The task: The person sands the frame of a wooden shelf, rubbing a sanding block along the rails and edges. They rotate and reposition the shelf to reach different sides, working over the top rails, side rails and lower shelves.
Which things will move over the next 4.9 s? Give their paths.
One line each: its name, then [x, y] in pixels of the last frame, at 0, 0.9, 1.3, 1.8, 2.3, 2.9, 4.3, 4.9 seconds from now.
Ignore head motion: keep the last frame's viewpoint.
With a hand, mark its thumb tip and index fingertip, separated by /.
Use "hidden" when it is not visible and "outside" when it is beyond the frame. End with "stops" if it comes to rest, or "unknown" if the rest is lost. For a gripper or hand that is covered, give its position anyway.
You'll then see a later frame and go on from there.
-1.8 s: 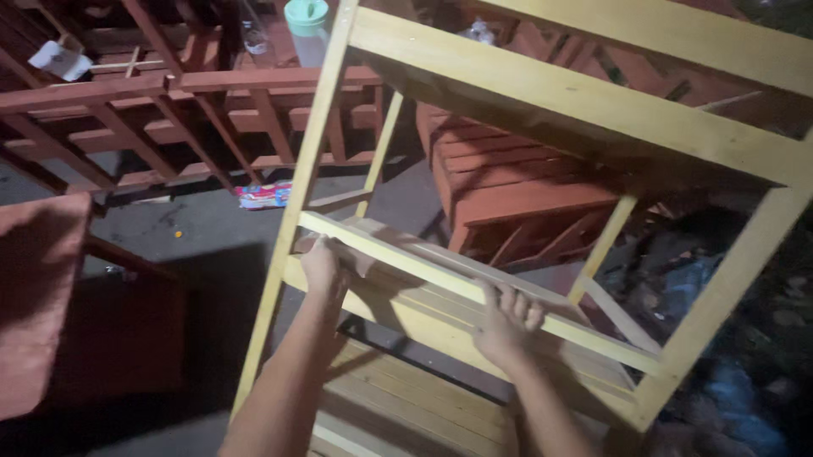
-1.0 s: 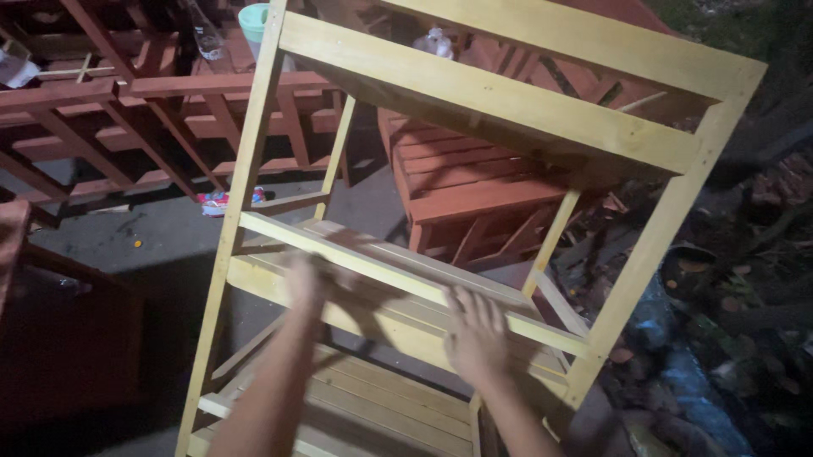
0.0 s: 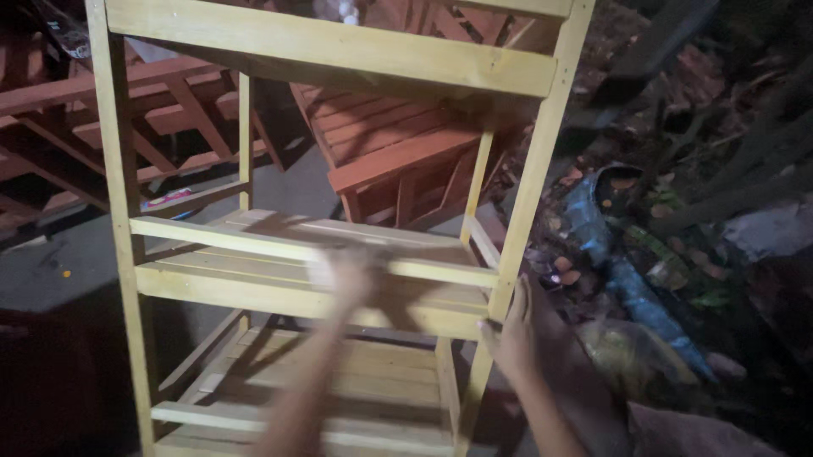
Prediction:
yellow wooden shelf rack: [324, 260] [311, 253] [300, 255] [291, 258] [301, 258] [300, 259] [303, 257] [292, 266]
sheet of sandpaper with printed backing: [338, 267] [448, 267] [404, 254] [495, 310] [465, 304] [431, 284] [444, 165] [460, 136]
left hand: [379, 259]/[378, 243] [429, 296]/[452, 272] [423, 251]/[424, 225] [490, 342]/[498, 309] [482, 323]/[500, 294] [461, 285]/[450, 258] [445, 170]/[430, 155] [467, 130]/[450, 129]
right hand: [480, 324]/[520, 278] [477, 318]/[509, 274] [493, 299]/[496, 280] [531, 318]/[530, 315] [546, 250]/[508, 244] [507, 200]/[473, 206] [464, 182]/[454, 194] [477, 197]/[459, 205]

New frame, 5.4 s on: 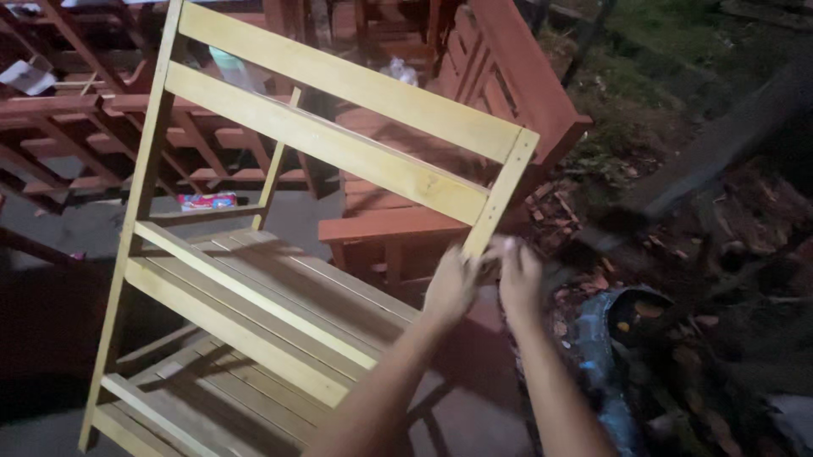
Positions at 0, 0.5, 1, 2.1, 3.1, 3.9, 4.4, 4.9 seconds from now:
yellow wooden shelf rack: [273, 292] [285, 297] [286, 300] [294, 289] [302, 282] [294, 267] [296, 268] [299, 270]
sheet of sandpaper with printed backing: [480, 264] [353, 179] [289, 146] [360, 176] [203, 101] [306, 78] [304, 86] [491, 148]
left hand: [470, 274]/[463, 263] [404, 193]/[390, 155] [330, 146]/[320, 126] [389, 203]/[395, 173] [230, 99]/[224, 94] [341, 97]/[340, 80] [347, 98]/[342, 73] [494, 189]/[509, 166]
right hand: [509, 244]/[490, 249] [516, 209]/[554, 183] [527, 210]/[558, 185] [444, 191]/[453, 171] [439, 190]/[455, 174] [419, 197]/[464, 154] [498, 196]/[528, 167] [498, 175]/[530, 150]

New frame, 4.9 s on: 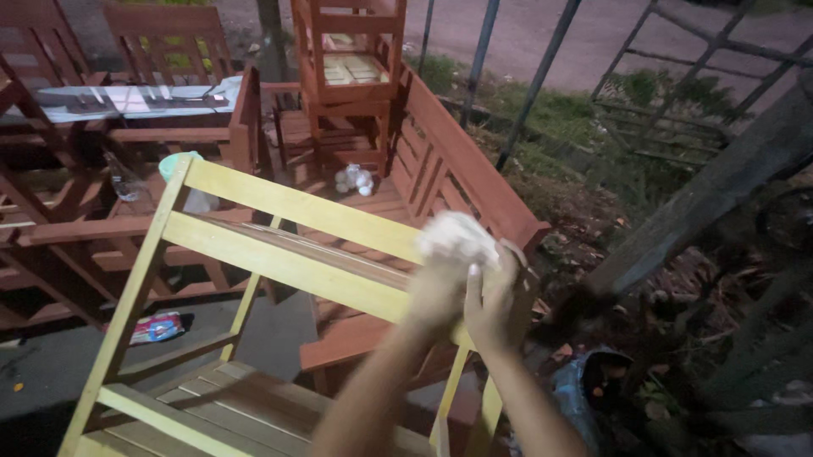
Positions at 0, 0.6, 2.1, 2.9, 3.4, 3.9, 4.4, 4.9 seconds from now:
yellow wooden shelf rack: [280, 406] [279, 420] [291, 440] [299, 453] outside [276, 443] outside outside
sheet of sandpaper with printed backing: [455, 241] [272, 245] [283, 218] [295, 228] [282, 226] [340, 309] [300, 314] [278, 298]
left hand: [464, 279]/[473, 256] [308, 257]/[306, 243] [310, 262]/[309, 232] [333, 258]/[321, 227] [302, 249]/[302, 234] [296, 281]/[319, 273] [268, 265]/[296, 264] [246, 254]/[266, 263]
right hand: [474, 272]/[500, 249] [396, 330]/[428, 288] [445, 292]/[442, 270] [460, 305]/[457, 284] [451, 314]/[449, 287] [423, 304]/[422, 277] [393, 332]/[388, 299] [447, 307]/[522, 282]

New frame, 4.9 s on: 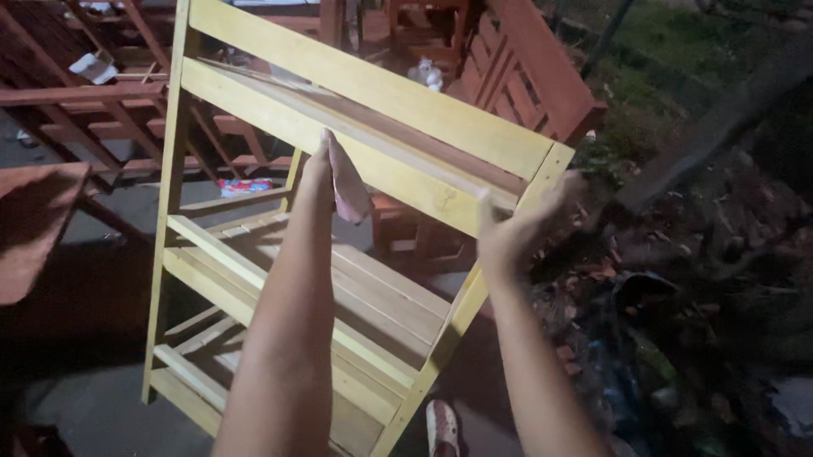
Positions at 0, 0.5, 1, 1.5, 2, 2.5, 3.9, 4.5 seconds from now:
yellow wooden shelf rack: [299, 298] [282, 330] [304, 329] [351, 314] [364, 299] [382, 298] [444, 279] [458, 297]
sheet of sandpaper with printed backing: [347, 180] [314, 200] [296, 215] [361, 202] [378, 202] [328, 238] [237, 232] [299, 248]
left hand: [324, 134]/[340, 149] [283, 150]/[300, 152] [259, 168]/[284, 170] [317, 159]/[343, 151] [338, 154]/[365, 163] [288, 185]/[307, 209] [257, 250]/[255, 236] [296, 290]/[311, 264]
right hand: [487, 195]/[563, 175] [507, 187]/[541, 193] [487, 165]/[508, 180] [556, 109]/[560, 113] [548, 125]/[575, 115] [434, 206]/[457, 173] [339, 295]/[328, 270] [355, 285]/[349, 265]

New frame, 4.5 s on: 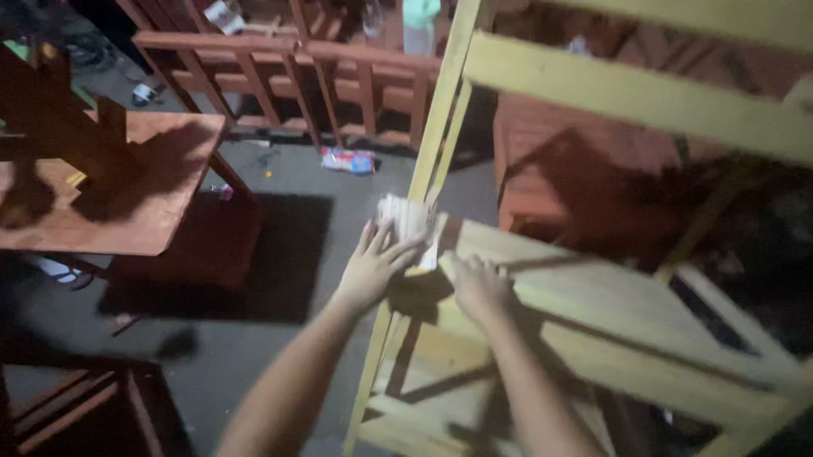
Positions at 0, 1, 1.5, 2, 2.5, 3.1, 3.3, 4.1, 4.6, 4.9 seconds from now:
yellow wooden shelf rack: [584, 311] [576, 312] [565, 312] [552, 309] [509, 302] [492, 296] [496, 294] [560, 311] [596, 325] [602, 327]
sheet of sandpaper with printed backing: [410, 228] [423, 165] [403, 232] [547, 312] [371, 264] [678, 368] [596, 346] [406, 213] [429, 238] [470, 120]
left hand: [401, 272]/[420, 248] [430, 195]/[431, 181] [412, 266]/[406, 265] [568, 324]/[554, 323] [400, 282]/[386, 277] [675, 386]/[663, 368] [615, 355]/[582, 338] [429, 230]/[434, 223] [437, 267]/[460, 241] [463, 184]/[486, 162]
right hand: [460, 277]/[453, 255] [458, 297]/[460, 286] [464, 305]/[480, 285] [572, 341]/[585, 314] [544, 347]/[553, 311] [707, 374]/[724, 365] [666, 366]/[677, 353] [547, 308]/[555, 312] [471, 277]/[476, 283] [479, 282]/[483, 287]

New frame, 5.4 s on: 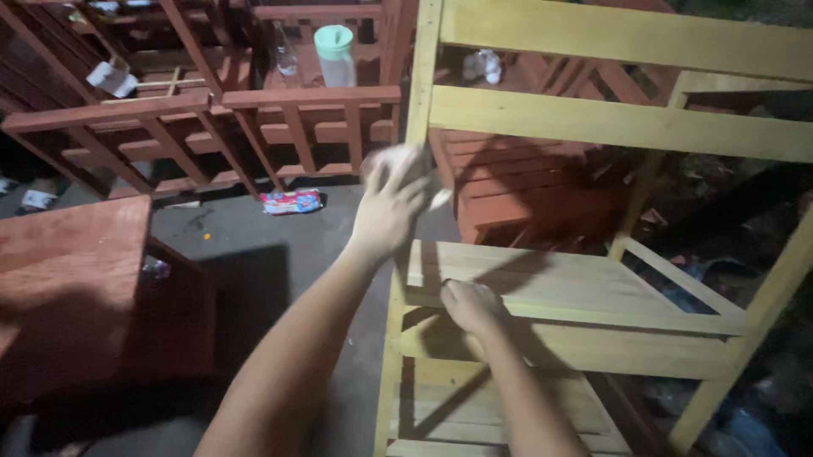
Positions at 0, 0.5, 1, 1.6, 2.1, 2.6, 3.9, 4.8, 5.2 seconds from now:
yellow wooden shelf rack: [565, 298] [563, 294] [556, 297] [557, 296] [568, 296] [566, 296] [562, 306] [560, 284] [556, 281]
sheet of sandpaper with printed backing: [404, 175] [401, 191] [399, 164] [393, 227] [412, 176] [438, 177] [424, 169] [378, 115] [360, 96]
left hand: [409, 227]/[418, 212] [402, 238]/[417, 216] [398, 212]/[412, 184] [395, 255]/[415, 225] [412, 181]/[408, 160] [394, 157]/[410, 149] [420, 180]/[412, 150] [435, 129]/[433, 94] [413, 124]/[418, 85]
right hand: [447, 290]/[451, 294] [437, 295]/[450, 294] [435, 298]/[443, 295] [440, 301]/[444, 296] [458, 304]/[454, 292] [460, 307]/[452, 296] [450, 314]/[449, 305] [539, 88]/[548, 69] [542, 85]/[540, 73]

